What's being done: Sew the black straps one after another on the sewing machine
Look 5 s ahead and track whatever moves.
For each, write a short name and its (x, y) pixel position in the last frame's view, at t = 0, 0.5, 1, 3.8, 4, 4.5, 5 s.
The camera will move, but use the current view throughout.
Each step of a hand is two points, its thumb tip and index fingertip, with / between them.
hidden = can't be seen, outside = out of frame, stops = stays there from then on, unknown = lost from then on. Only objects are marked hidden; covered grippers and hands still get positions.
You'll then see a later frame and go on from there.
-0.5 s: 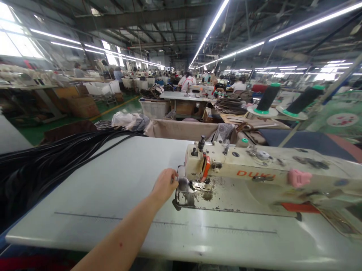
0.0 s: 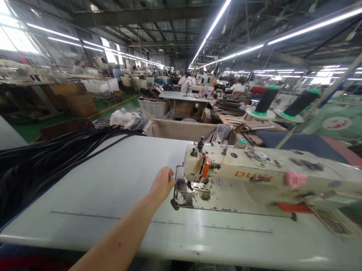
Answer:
black strap: hidden hidden hidden (201, 270) (198, 257) (191, 221) (192, 208)
small metal thread snips: hidden (308, 201) (193, 197) outside hidden hidden hidden
left hand: (169, 178)/(171, 177) (164, 172)/(163, 171) (173, 181)/(176, 176) (162, 231)/(157, 230) (181, 242)/(175, 239) (170, 187)/(175, 183) (179, 200)/(180, 186)

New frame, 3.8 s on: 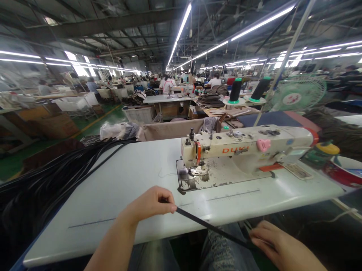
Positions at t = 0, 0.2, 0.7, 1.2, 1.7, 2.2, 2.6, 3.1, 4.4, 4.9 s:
black strap: (212, 228) (208, 218) (198, 199) (196, 191) (195, 187) (195, 187) (195, 188) (195, 189) (193, 183) (192, 180)
small metal thread snips: (248, 228) hidden hidden hidden hidden hidden (199, 197) (198, 199) stops
left hand: (176, 208)/(172, 210) (192, 211)/(187, 212) (174, 178)/(178, 174) (184, 187)/(183, 176) (185, 190)/(185, 177) (185, 190)/(184, 177) (185, 190)/(185, 177) (185, 189)/(184, 177) (142, 172)/(140, 179) (146, 168)/(146, 174)
right hand: (252, 240)/(254, 242) (214, 228)/(206, 215) (203, 207)/(197, 193) (199, 196)/(195, 189) (198, 193)/(194, 186) (198, 194)/(195, 186) (197, 195)/(195, 185) (197, 197)/(195, 185) (199, 198)/(194, 185) (198, 198)/(192, 186)

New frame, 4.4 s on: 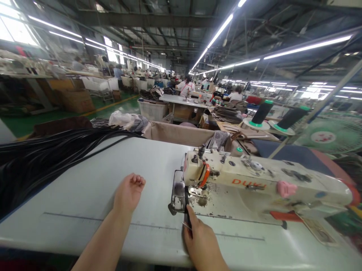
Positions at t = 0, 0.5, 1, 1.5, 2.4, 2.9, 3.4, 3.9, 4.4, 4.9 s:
black strap: (187, 203) (187, 199) (187, 200) (187, 198) (187, 202) (188, 226) (188, 219) (187, 213) (187, 199) (184, 185)
small metal thread snips: (187, 227) (187, 226) (188, 225) (190, 223) (190, 221) (211, 233) (250, 168) (248, 224) (217, 223) (217, 223)
left hand: (136, 174)/(132, 181) (142, 171)/(140, 178) (149, 177)/(146, 185) (158, 188)/(155, 198) (171, 206)/(177, 204) (177, 210)/(188, 201) (178, 211)/(187, 201) (181, 211)/(188, 200) (180, 212)/(188, 203) (183, 212)/(188, 200)
right hand: (189, 224)/(187, 206) (189, 223)/(185, 205) (189, 224)/(188, 205) (191, 222)/(190, 205) (191, 221)/(190, 203) (206, 221)/(199, 220) (244, 167)/(244, 157) (240, 201)/(236, 201) (217, 223)/(215, 224) (217, 222)/(216, 224)

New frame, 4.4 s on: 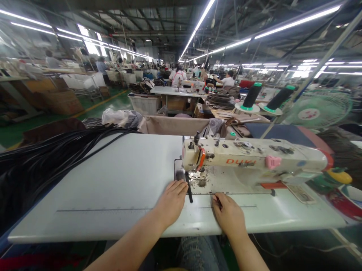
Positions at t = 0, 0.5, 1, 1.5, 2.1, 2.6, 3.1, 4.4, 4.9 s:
black strap: (188, 183) (185, 171) (184, 168) (183, 165) (183, 150) (172, 151) (166, 156) (154, 178) (159, 176)
small metal thread snips: (216, 199) (216, 198) (216, 198) (217, 198) (217, 199) (217, 201) (217, 202) (249, 224) outside
left hand: (183, 194)/(190, 186) (186, 194)/(189, 183) (186, 189)/(189, 181) (186, 188)/(188, 179) (185, 168)/(189, 166) (181, 173)/(182, 172) (180, 177)/(183, 176) (188, 204)/(191, 192) (188, 203)/(189, 192)
right hand: (216, 199)/(215, 199) (216, 198)/(215, 200) (216, 198)/(216, 200) (216, 198)/(216, 199) (217, 200)/(216, 201) (217, 200)/(216, 202) (217, 200)/(216, 202) (253, 217)/(243, 220) outside

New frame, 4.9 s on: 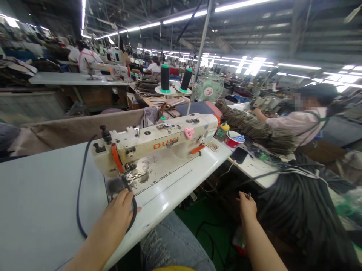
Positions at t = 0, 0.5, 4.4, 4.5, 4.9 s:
black strap: (78, 202) (62, 209) (115, 173) (115, 173) (112, 168)
black strap: (257, 178) (261, 176) (164, 188) (165, 188) (165, 191)
small metal thread snips: (248, 196) (243, 190) (179, 199) stops
left hand: (135, 204)/(134, 193) (134, 206)/(134, 194) (131, 197)/(134, 186) stops
right hand: (242, 185)/(240, 191) (233, 183)/(231, 186) (167, 204)/(168, 196) (167, 203)/(168, 195) (167, 206)/(168, 199)

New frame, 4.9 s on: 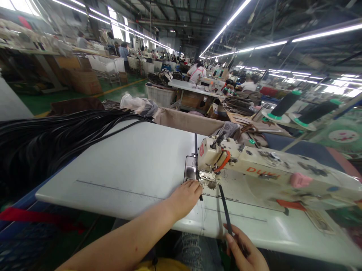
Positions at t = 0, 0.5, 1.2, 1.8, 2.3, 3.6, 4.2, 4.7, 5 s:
black strap: (197, 162) (199, 170) (199, 170) (199, 170) (199, 170) (199, 170) (199, 170) (199, 170) (201, 173)
black strap: (227, 217) (208, 223) (180, 226) (183, 226) (176, 223) (176, 226) (188, 219) (227, 245) (233, 231)
small metal thread snips: (242, 245) (231, 261) (213, 208) (213, 213) (204, 204) (199, 201) (218, 242) outside (257, 259)
left hand: (197, 194)/(201, 189) (206, 211)/(211, 209) (196, 199)/(194, 195) (205, 207)/(198, 209) (191, 200)/(190, 203) (194, 204)/(194, 206) (202, 211)/(210, 218) (185, 234)/(180, 233) (198, 208)/(197, 184)
right hand: (227, 236)/(225, 227) (213, 251)/(210, 253) (204, 202)/(204, 208) (207, 211)/(205, 209) (207, 207)/(204, 202) (205, 204)/(203, 204) (203, 235)/(199, 230) outside (237, 243)/(238, 260)

